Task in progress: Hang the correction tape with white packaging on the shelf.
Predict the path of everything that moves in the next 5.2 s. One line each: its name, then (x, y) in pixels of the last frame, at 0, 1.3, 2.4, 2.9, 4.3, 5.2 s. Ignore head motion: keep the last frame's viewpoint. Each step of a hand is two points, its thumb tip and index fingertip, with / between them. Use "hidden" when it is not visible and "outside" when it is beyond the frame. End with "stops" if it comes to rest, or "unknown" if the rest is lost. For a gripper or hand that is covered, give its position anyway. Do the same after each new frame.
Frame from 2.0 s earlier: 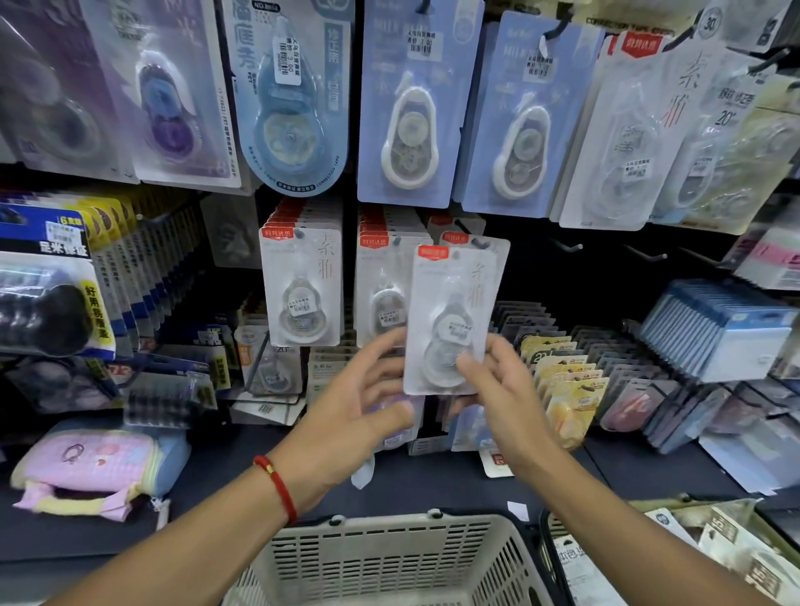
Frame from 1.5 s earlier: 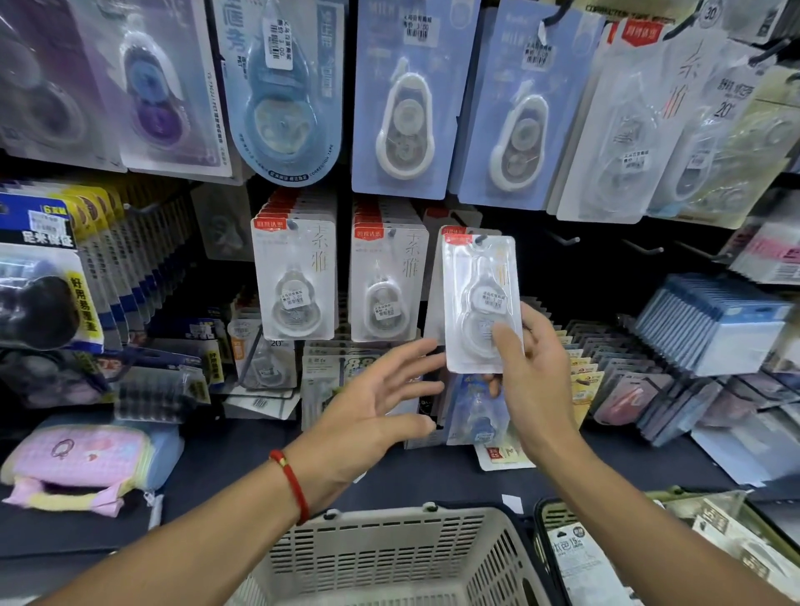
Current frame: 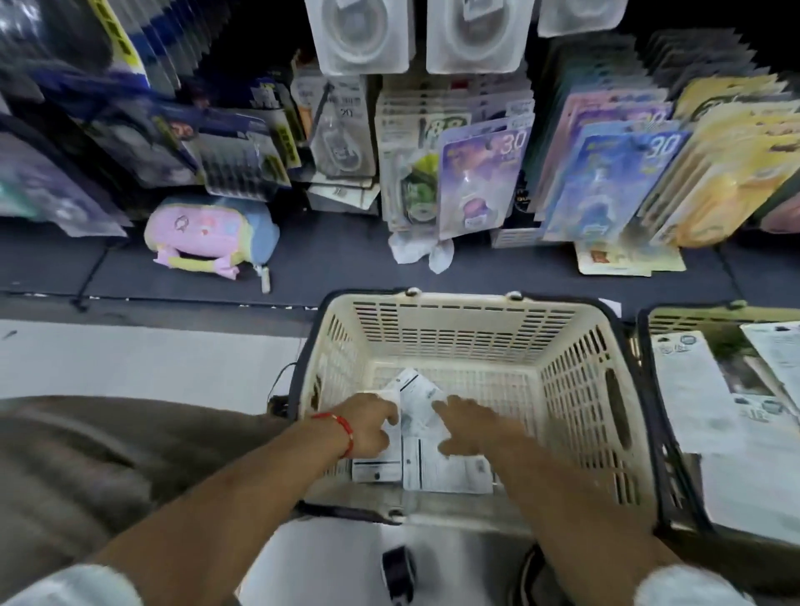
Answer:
white correction tape pack: hidden hidden hidden hidden (625, 109) outside
white correction tape pack: hidden hidden hidden hidden (541, 102) outside
white correction tape pack: (379, 437) (384, 388) (353, 380) (372, 372) (475, 127) (388, 6)
left hand: (379, 434)/(393, 416) (395, 378)/(392, 368) (366, 390)/(368, 382) (397, 369)/(398, 378) (580, 124)/(544, 91) (475, 10)/outside
right hand: (442, 445)/(439, 404) (448, 393)/(451, 385) (459, 384)/(451, 388) (401, 385)/(400, 362) (612, 90)/(597, 103) outside

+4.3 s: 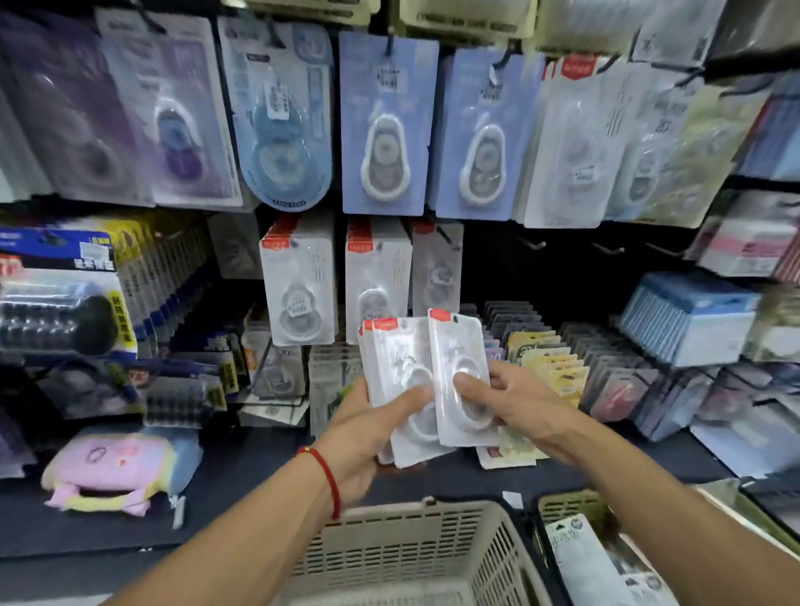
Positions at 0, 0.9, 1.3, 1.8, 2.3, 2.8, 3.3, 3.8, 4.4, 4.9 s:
white correction tape pack: (461, 377) (462, 300) (441, 272) hidden hidden hidden hidden hidden hidden hidden
white correction tape pack: (410, 390) (359, 333) (365, 347) (427, 312) (459, 296) (437, 281) hidden hidden hidden hidden
white correction tape pack: hidden hidden hidden (352, 344) (352, 345) (371, 343) (466, 302) (447, 282) hidden hidden
white correction tape pack: (379, 390) (325, 338) (319, 345) (311, 332) (314, 333) (329, 338) (346, 340) (376, 335) (467, 302) (446, 296)
left hand: (436, 393)/(417, 366) (371, 346)/(357, 315) (379, 354)/(361, 326) (371, 351)/(360, 334) (370, 355)/(357, 331) (376, 352)/(366, 328) (352, 343)/(345, 320) (375, 362)/(366, 333) (432, 376)/(426, 312) (376, 366)/(397, 318)
right hand: (449, 374)/(447, 370) (473, 290)/(476, 290) (433, 344)/(430, 349) (431, 331)/(442, 324) (472, 317)/(492, 308) (390, 367)/(390, 354) (476, 314)/(477, 309) (444, 335)/(438, 337) (485, 302)/(476, 303) (444, 348)/(443, 305)

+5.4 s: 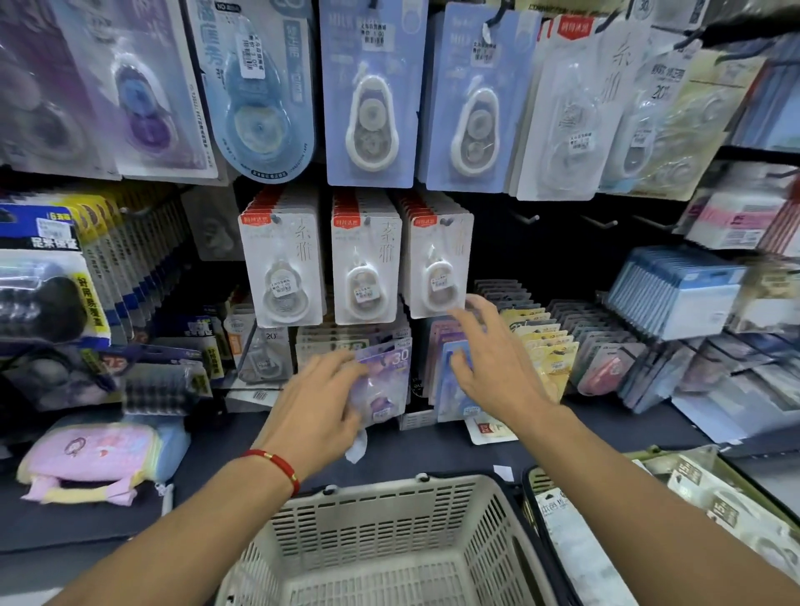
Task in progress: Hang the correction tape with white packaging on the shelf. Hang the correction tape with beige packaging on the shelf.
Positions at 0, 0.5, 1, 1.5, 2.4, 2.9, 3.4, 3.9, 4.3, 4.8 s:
cream shopping basket: (388, 550) outside outside outside (117, 591) stops
green shopping basket: (662, 531) (662, 531) (662, 531) (662, 531) outside outside (592, 595) (552, 488) stops
beige correction tape pack: hidden hidden hidden hidden (712, 588) (712, 588) (712, 588) (725, 542) (723, 520) (548, 478)
left hand: (347, 406)/(365, 372) outside/(215, 583) outside/(105, 565) outside/(204, 595) outside/(445, 579) (465, 605)/(428, 572) (450, 553)/(415, 544) (554, 532)/(521, 471) (644, 537)/(599, 491) (517, 490)/(473, 471)
right hand: (457, 347)/(451, 312) (510, 549)/(511, 484) (348, 579)/(351, 532) (440, 569)/(440, 536) outside/(485, 595) (692, 556)/(701, 538) (663, 527)/(700, 526) (640, 537)/(637, 490) (613, 472)/(602, 462) (564, 589)/(555, 514)

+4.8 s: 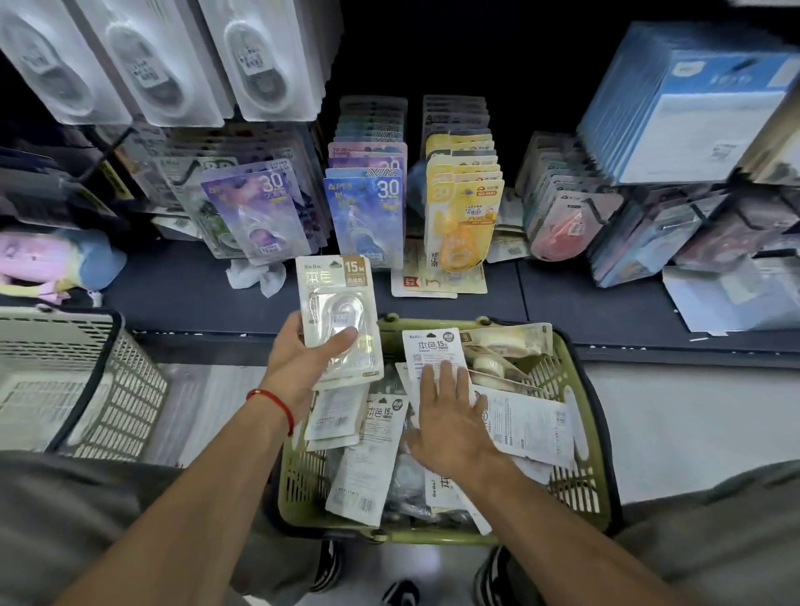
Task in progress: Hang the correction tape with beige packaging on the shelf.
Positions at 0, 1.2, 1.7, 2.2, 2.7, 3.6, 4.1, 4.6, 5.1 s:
beige correction tape pack: hidden (479, 195) (373, 25) (380, 15) outside hidden hidden hidden hidden
beige correction tape pack: hidden (355, 157) outside outside outside outside outside outside outside
beige correction tape pack: hidden (334, 171) (84, 19) (123, 37) (145, 38) (185, 80) (180, 72) (229, 84) (362, 78)
beige correction tape pack: (340, 320) (292, 117) outside outside outside outside outside outside (183, 62)
left hand: (359, 334)/(334, 312) (389, 240)/(341, 176) (185, 78)/(131, 22) (213, 108)/(176, 62) (237, 114)/(196, 68) (198, 66)/(174, 81) (185, 64)/(165, 63) (236, 74)/(205, 74) (240, 109)/(208, 78)
right hand: (409, 425)/(431, 365) (488, 207)/(491, 195) (389, 37)/(394, 29) (389, 37)/(407, 57) (255, 107)/(283, 99) (404, 94)/(405, 73) (378, 82)/(385, 63) (342, 86)/(326, 115) (378, 80)/(376, 63)

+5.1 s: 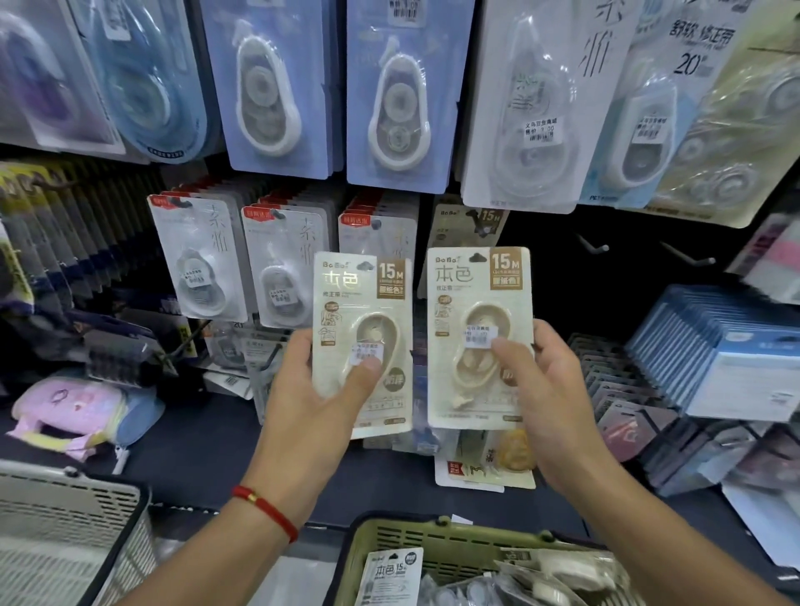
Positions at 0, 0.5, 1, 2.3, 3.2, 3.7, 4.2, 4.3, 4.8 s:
beige correction tape pack: (480, 337) (476, 300) (469, 251) hidden hidden hidden hidden hidden hidden
beige correction tape pack: (362, 344) (353, 342) (397, 332) (465, 253) (455, 248) stops
beige correction tape pack: hidden hidden hidden hidden hidden outside outside outside (456, 604)
left hand: (374, 354)/(355, 330) (359, 351)/(342, 329) (398, 365)/(377, 327) (389, 381)/(394, 308) (407, 492)/(431, 453) outside (420, 581)/(443, 576) (452, 570)/(462, 552) outside/(429, 545)
right hand: (492, 339)/(487, 321) (491, 309)/(494, 304) (479, 293)/(482, 289) (470, 289)/(495, 284) (503, 440)/(495, 439) outside (571, 598)/(549, 576) (552, 594)/(523, 568) outside

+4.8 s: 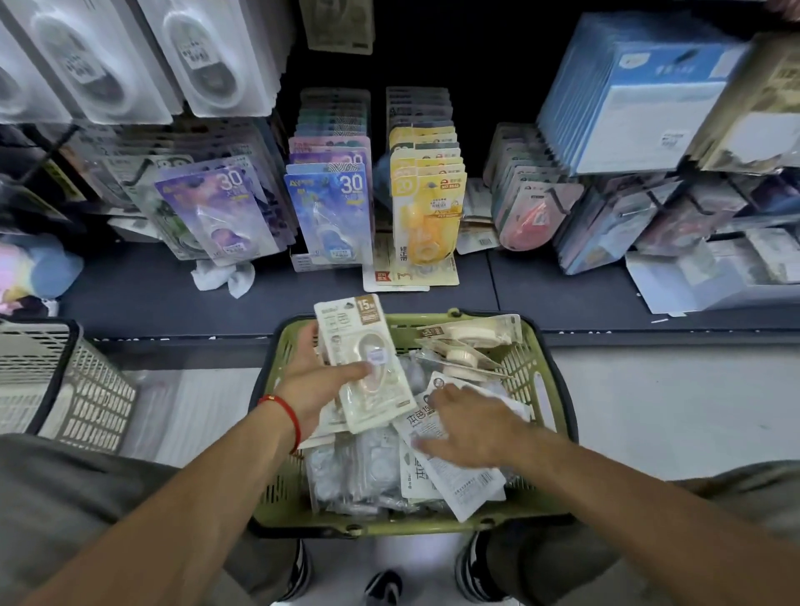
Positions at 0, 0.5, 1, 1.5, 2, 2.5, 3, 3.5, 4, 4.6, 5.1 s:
beige correction tape pack: (496, 423) (496, 423) (463, 414) (479, 375) (385, 249) (305, 54) (304, 24) outside outside hidden hidden
beige correction tape pack: (452, 456) (453, 366) (375, 363) (360, 344) (325, 253) (198, 123) (184, 128) (200, 124) (256, 140) (340, 46) (338, 54)
beige correction tape pack: (364, 362) (361, 372) (329, 357) (315, 329) (272, 226) (82, 63) (62, 67) (76, 56) (146, 82) (181, 103) (157, 90)
left hand: (372, 375)/(341, 327) (363, 371)/(341, 322) (377, 354)/(344, 328) (360, 333)/(323, 291) (344, 239)/(309, 198) (184, 87)/(113, 23) (160, 95)/(86, 35) (166, 90)/(104, 24) (240, 116)/(172, 70) (186, 101)/(128, 58) (161, 94)/(92, 45)
right hand: (412, 435)/(431, 400) (480, 358)/(461, 338) (464, 426)/(463, 387) (499, 349)/(480, 349) (396, 239)/(395, 232) (312, 39)/(351, 25) (312, 9)/(351, 1) outside/(358, 3) (235, 94)/(256, 102) (313, 38)/(332, 6) (315, 31)/(341, 35)

